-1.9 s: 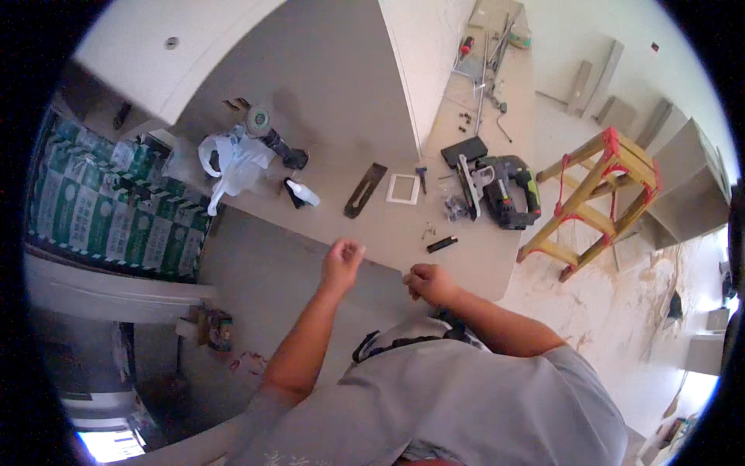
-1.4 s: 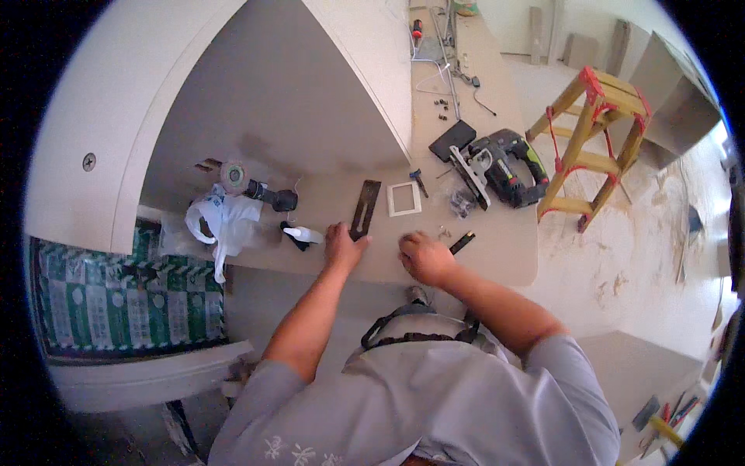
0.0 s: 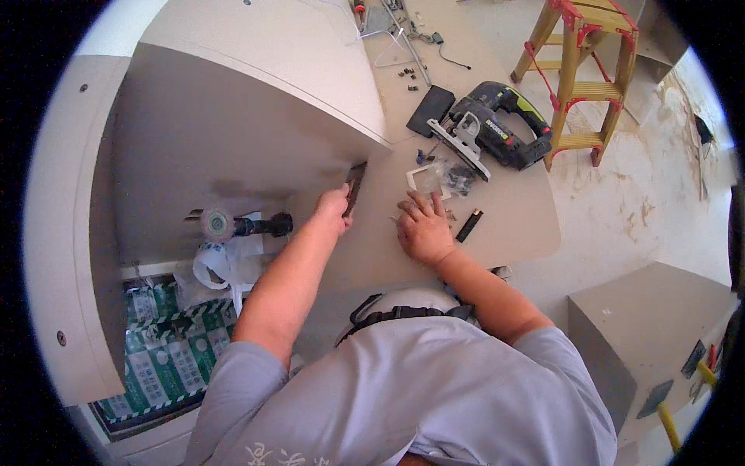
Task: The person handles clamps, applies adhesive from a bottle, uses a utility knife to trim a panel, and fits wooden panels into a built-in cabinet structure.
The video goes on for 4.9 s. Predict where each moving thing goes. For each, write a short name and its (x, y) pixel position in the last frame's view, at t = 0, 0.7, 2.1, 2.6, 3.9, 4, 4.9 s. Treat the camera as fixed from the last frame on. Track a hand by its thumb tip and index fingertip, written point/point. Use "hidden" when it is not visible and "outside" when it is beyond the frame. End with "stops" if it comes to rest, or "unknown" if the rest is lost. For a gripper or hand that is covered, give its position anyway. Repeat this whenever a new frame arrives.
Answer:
dark slotted metal plane blade: (354, 188) (359, 192) (361, 193) (360, 191) (364, 198) (365, 206) (371, 215)
left hand: (345, 184)/(349, 196) (351, 188)/(357, 197) (353, 192)/(360, 201) (354, 191)/(359, 199) (358, 203)/(364, 209) (361, 211)/(364, 219) (381, 230)/(362, 213)
right hand: (404, 227)/(406, 220) (375, 184)/(378, 189) (376, 183)/(381, 181) (380, 181)/(381, 186) (378, 180)/(381, 179) (376, 183)/(380, 184) (192, 72)/(165, 10)

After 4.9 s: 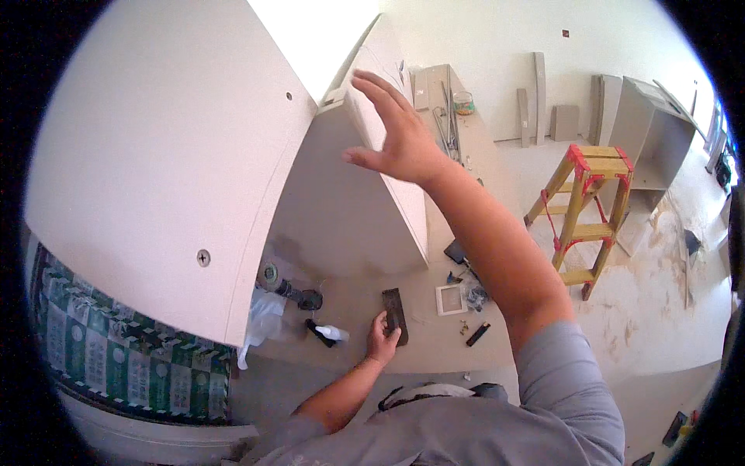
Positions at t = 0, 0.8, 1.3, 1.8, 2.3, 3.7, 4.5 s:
large grey wooden panel: (343, 204) (336, 198) (331, 198) (331, 201) (333, 199) (352, 203) (308, 174)
left hand: (399, 330)/(385, 312) (401, 340)/(387, 325) (401, 338)/(389, 325) (401, 339)/(388, 326) (401, 338)/(388, 326) (376, 175)/(345, 139) (370, 145)/(302, 99)
right hand: (352, 154)/(358, 95) (331, 137)/(330, 99) (331, 138)/(334, 102) (332, 140)/(332, 99) (332, 141)/(335, 92) (333, 136)/(332, 103) (339, 137)/(332, 104)

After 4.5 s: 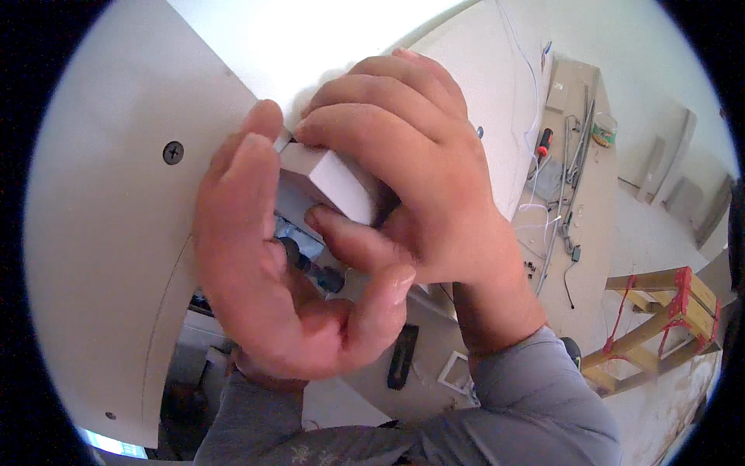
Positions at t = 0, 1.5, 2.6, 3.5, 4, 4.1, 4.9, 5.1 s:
large grey wooden panel: (320, 198) (344, 190) (389, 283) (366, 273) (372, 264) (373, 261) (388, 333) (383, 331)
left hand: (380, 271)/(211, 146) (356, 230)/(296, 129) (327, 125)/(265, 134) (348, 158)/(293, 96) (359, 176)/(307, 119) (354, 174)/(303, 120) (377, 153)/(337, 104) (395, 153)/(352, 98)
right hand: (338, 203)/(321, 134) (355, 227)/(330, 97) (461, 305)/(477, 290) (458, 290)/(467, 278) (465, 298)/(468, 279) (464, 299)/(469, 276) (436, 365)/(442, 349) (477, 449)/(479, 441)

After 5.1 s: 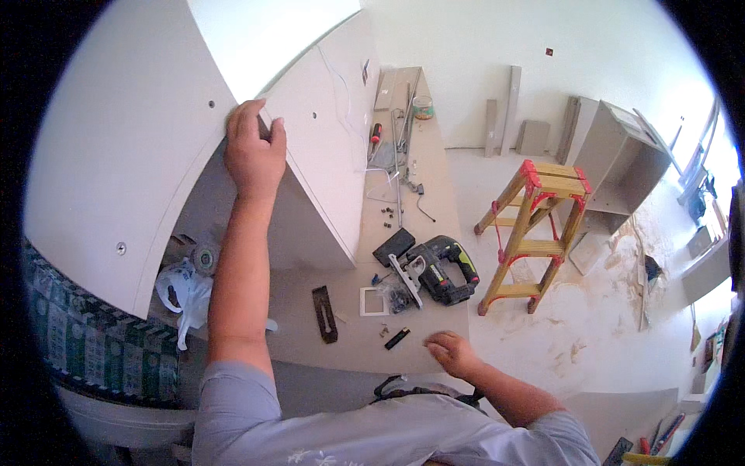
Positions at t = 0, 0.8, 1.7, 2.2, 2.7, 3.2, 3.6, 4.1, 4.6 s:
yellow and red stepladder: (533, 233) (533, 233) (533, 233) (533, 227) (541, 227) (571, 246) (579, 249) (579, 241) (538, 242)
large grey wooden panel: (293, 221) (294, 232) (307, 221) (322, 200) (347, 202) (343, 203) (334, 202) (276, 199) (265, 194)
left hand: (279, 121)/(263, 99) (290, 121)/(270, 95) (275, 132)/(244, 105) (262, 139)/(231, 117) (269, 133)/(239, 111) (267, 138)/(240, 116) (259, 142)/(229, 119) (293, 178)/(257, 183) (302, 179)/(263, 179)
right hand: (430, 350)/(427, 344) (466, 388)/(469, 384) (534, 311)/(534, 309) (563, 194)/(556, 198) (568, 192)/(564, 195) (606, 221)/(600, 224) (620, 234)/(612, 241) (610, 214)/(613, 216) (517, 220)/(518, 211)

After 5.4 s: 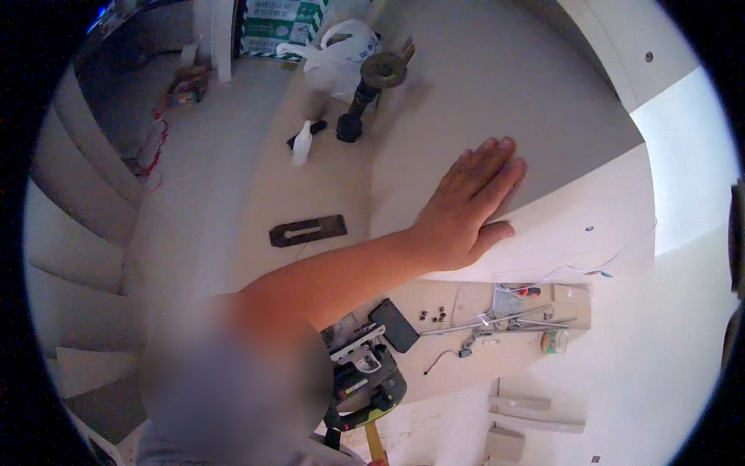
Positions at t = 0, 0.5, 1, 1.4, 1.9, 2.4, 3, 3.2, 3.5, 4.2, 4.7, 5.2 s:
yellow and red stepladder: (375, 445) (377, 448) outside outside outside stops
large grey wooden panel: (489, 116) (491, 120) (502, 148) (492, 200) (487, 272) (487, 272) (487, 272) (487, 272) (506, 225) (494, 215) (496, 216) (498, 207)
left hand: (509, 232)/(519, 162) (505, 232)/(516, 162) (492, 214)/(499, 154) (488, 210)/(489, 144) (375, 246)/(378, 225) (353, 280)/(362, 272) (504, 232)/(529, 217) (629, 155)/(667, 149) (592, 140)/(636, 130) (595, 141)/(629, 120) (601, 141)/(628, 120) (593, 139)/(620, 106)
right hand: (404, 400)/(416, 396) (405, 408)/(418, 404) (411, 460)/(424, 459) outside (457, 440)/(463, 432) (462, 433)/(464, 428) (469, 422)/(471, 417) (481, 403)/(482, 397) (556, 332)/(561, 326) (707, 102)/(707, 147) unknown

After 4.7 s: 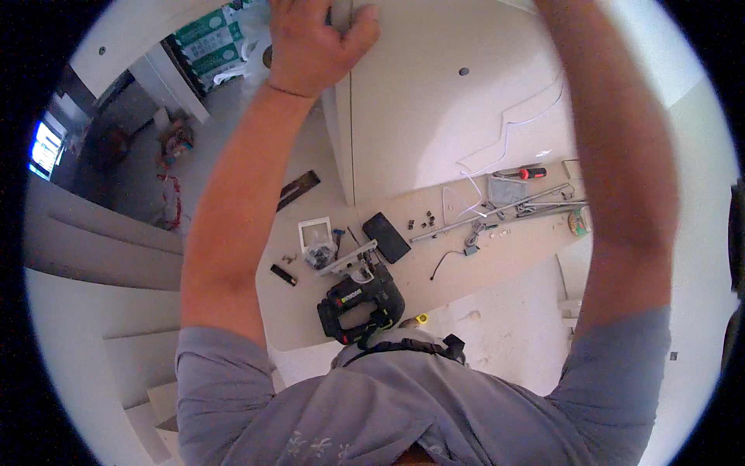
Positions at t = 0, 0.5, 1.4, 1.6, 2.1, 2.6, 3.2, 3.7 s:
yellow and red stepladder: (464, 388) (464, 388) (464, 388) (464, 388) (464, 388) (475, 439) (481, 450) (488, 444)
large grey wooden panel: (336, 116) (338, 110) (341, 121) (339, 117) (333, 117) (312, 112) (302, 113) (321, 113)
left hand: (367, 12)/outside (363, 16)/outside outside outside outside outside outside (326, 5)/outside

